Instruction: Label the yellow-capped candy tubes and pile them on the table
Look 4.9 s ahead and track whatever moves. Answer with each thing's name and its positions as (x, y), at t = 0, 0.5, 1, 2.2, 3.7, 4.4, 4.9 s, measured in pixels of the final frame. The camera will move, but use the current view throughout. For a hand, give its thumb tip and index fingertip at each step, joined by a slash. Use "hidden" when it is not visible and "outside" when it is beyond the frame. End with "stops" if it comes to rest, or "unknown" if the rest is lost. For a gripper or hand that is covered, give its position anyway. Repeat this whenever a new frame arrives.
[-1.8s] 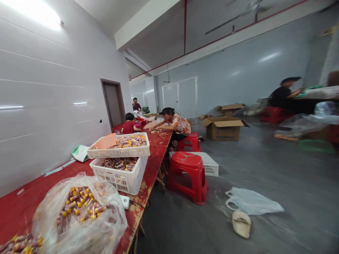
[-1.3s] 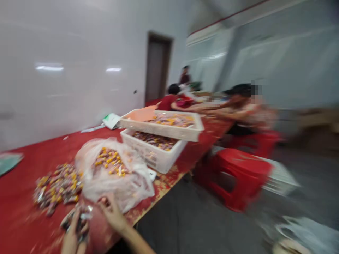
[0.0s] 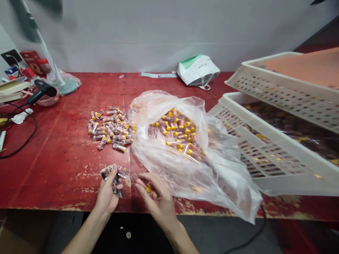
stack of printed label sleeves: (112, 179) (114, 179) (116, 175) (107, 168) (110, 176) (111, 170) (110, 157)
yellow-capped candy tube: (143, 185) (132, 178) (127, 174) hidden hidden hidden hidden
yellow-capped candy tube: hidden hidden hidden hidden (131, 180) (120, 159) (122, 148)
left hand: (118, 168)/(115, 170) (124, 169)/(119, 172) (131, 176)/(124, 173) (111, 158)/(110, 160) (119, 171)/(114, 168) (116, 161)/(115, 160) (115, 149)/(113, 147)
right hand: (138, 186)/(136, 176) (136, 186)/(133, 176) (132, 181)/(130, 175) (154, 131)/(156, 128) (138, 187)/(132, 170) (125, 163)/(123, 160) (128, 148)/(124, 145)

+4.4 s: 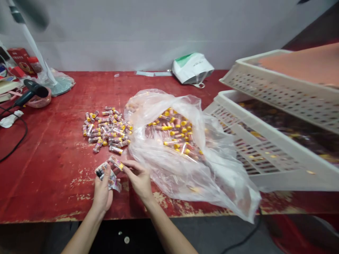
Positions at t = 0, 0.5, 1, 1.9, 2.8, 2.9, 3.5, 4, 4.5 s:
stack of printed label sleeves: (107, 176) (106, 161) (102, 168) (100, 179) (107, 177) (106, 174) (102, 170) (104, 178) (105, 184)
yellow-capped candy tube: (117, 164) (118, 151) hidden hidden hidden hidden hidden hidden hidden
yellow-capped candy tube: hidden hidden hidden (131, 183) (118, 173) (117, 169) hidden hidden hidden
yellow-capped candy tube: hidden hidden hidden hidden hidden hidden hidden (137, 166) (135, 173)
left hand: (112, 165)/(111, 164) (111, 152)/(109, 150) (108, 161)/(104, 159) (109, 171)/(103, 169) (117, 172)/(111, 166) (117, 168)/(111, 163) (108, 162)/(105, 161) (110, 167)/(107, 167) (109, 170)/(107, 174)
right hand: (122, 168)/(119, 164) (124, 151)/(120, 148) (149, 138)/(147, 136) (132, 188)/(130, 179) (129, 178)/(126, 175) (126, 174)/(123, 172) (168, 145)/(164, 144) (134, 164)/(134, 156) (134, 170)/(130, 163)

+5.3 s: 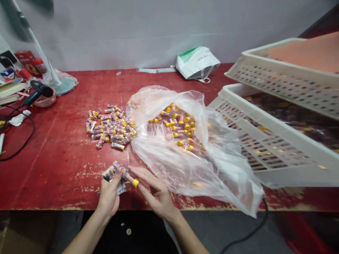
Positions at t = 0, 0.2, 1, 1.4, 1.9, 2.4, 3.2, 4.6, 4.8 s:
stack of printed label sleeves: (113, 178) (116, 177) (109, 169) (110, 172) (109, 174) (113, 178) (114, 174) (107, 175) (106, 174)
yellow-capped candy tube: hidden hidden hidden (129, 170) (133, 168) (142, 168) (125, 168) (128, 143) (128, 143)
left hand: (121, 169)/(120, 169) (125, 170)/(123, 170) (116, 163)/(113, 160) (118, 163)/(114, 162) (118, 164)/(114, 165) (121, 165)/(119, 169) (127, 166)/(121, 164) (115, 166)/(111, 166) (112, 163)/(110, 166)
right hand: (138, 184)/(131, 171) (134, 178)/(132, 173) (174, 132)/(171, 130) (127, 167)/(128, 165) (126, 169)/(125, 160) (145, 170)/(145, 160) (134, 173)/(131, 171) (119, 166)/(122, 169) (124, 165)/(124, 165)

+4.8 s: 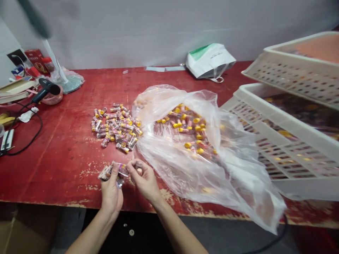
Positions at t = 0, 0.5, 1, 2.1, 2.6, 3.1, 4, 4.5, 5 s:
stack of printed label sleeves: (111, 174) (115, 177) (114, 178) (122, 187) (114, 172) (116, 173) (120, 185) (124, 184) (124, 182)
yellow-capped candy tube: (137, 167) (136, 181) (149, 188) (134, 180) hidden hidden hidden hidden hidden
yellow-capped candy tube: hidden hidden hidden hidden hidden hidden (149, 175) (158, 186) (147, 189)
left hand: (117, 163)/(115, 166) (119, 165)/(119, 165) (120, 164)/(119, 167) (136, 179)/(133, 180) (122, 167)/(120, 161) (125, 166)/(120, 164) (123, 170)/(125, 174) (128, 168)/(128, 171) (135, 175)/(130, 173)
right hand: (130, 165)/(129, 166) (140, 186)/(135, 178) (146, 192)/(147, 181) (144, 188)/(141, 182) (160, 133)/(157, 127) (162, 139)/(166, 133) (152, 175)/(154, 167) (160, 188)/(167, 184) (156, 197)/(150, 184)

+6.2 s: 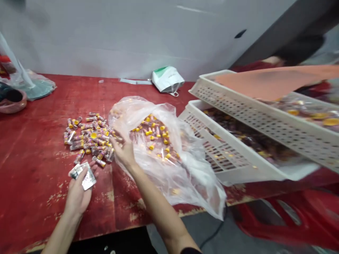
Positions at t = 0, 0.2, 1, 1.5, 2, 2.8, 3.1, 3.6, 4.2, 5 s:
stack of printed label sleeves: (83, 175) (80, 187) (85, 199) (91, 203) (91, 203) (80, 196) (89, 192) (86, 197) (94, 202) (94, 202)
yellow-capped candy tube: hidden hidden (109, 196) (122, 200) (105, 198) hidden hidden hidden hidden hidden
yellow-capped candy tube: hidden hidden hidden hidden hidden hidden (115, 184) (123, 184) (125, 201) (107, 195)
left hand: (90, 168)/(90, 163) (89, 180)/(88, 174) (94, 186)/(88, 186) (99, 188)/(96, 187) (103, 194)/(97, 185) (90, 188)/(83, 183) (100, 183)/(93, 180) (94, 185)/(87, 185) (100, 189)/(96, 185) (107, 194)/(102, 190)

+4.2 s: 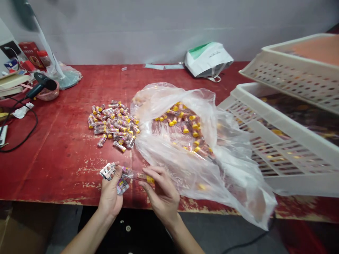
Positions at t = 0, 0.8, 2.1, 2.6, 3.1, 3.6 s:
stack of printed label sleeves: (114, 176) (114, 176) (118, 171) (116, 171) (116, 171) (121, 179)
yellow-capped candy tube: (144, 179) (126, 172) hidden hidden hidden hidden
yellow-capped candy tube: hidden hidden hidden (136, 171) (145, 163) (153, 174)
left hand: (121, 165)/(116, 163) (127, 171)/(121, 168) (131, 166)/(124, 165) (126, 164)/(122, 164) (121, 161)/(121, 165) (124, 165)/(125, 169)
right hand: (144, 181)/(145, 169) (136, 178)/(132, 173) (172, 125)/(174, 124) (129, 174)/(133, 171) (147, 165)/(140, 163) (154, 178)/(160, 166)

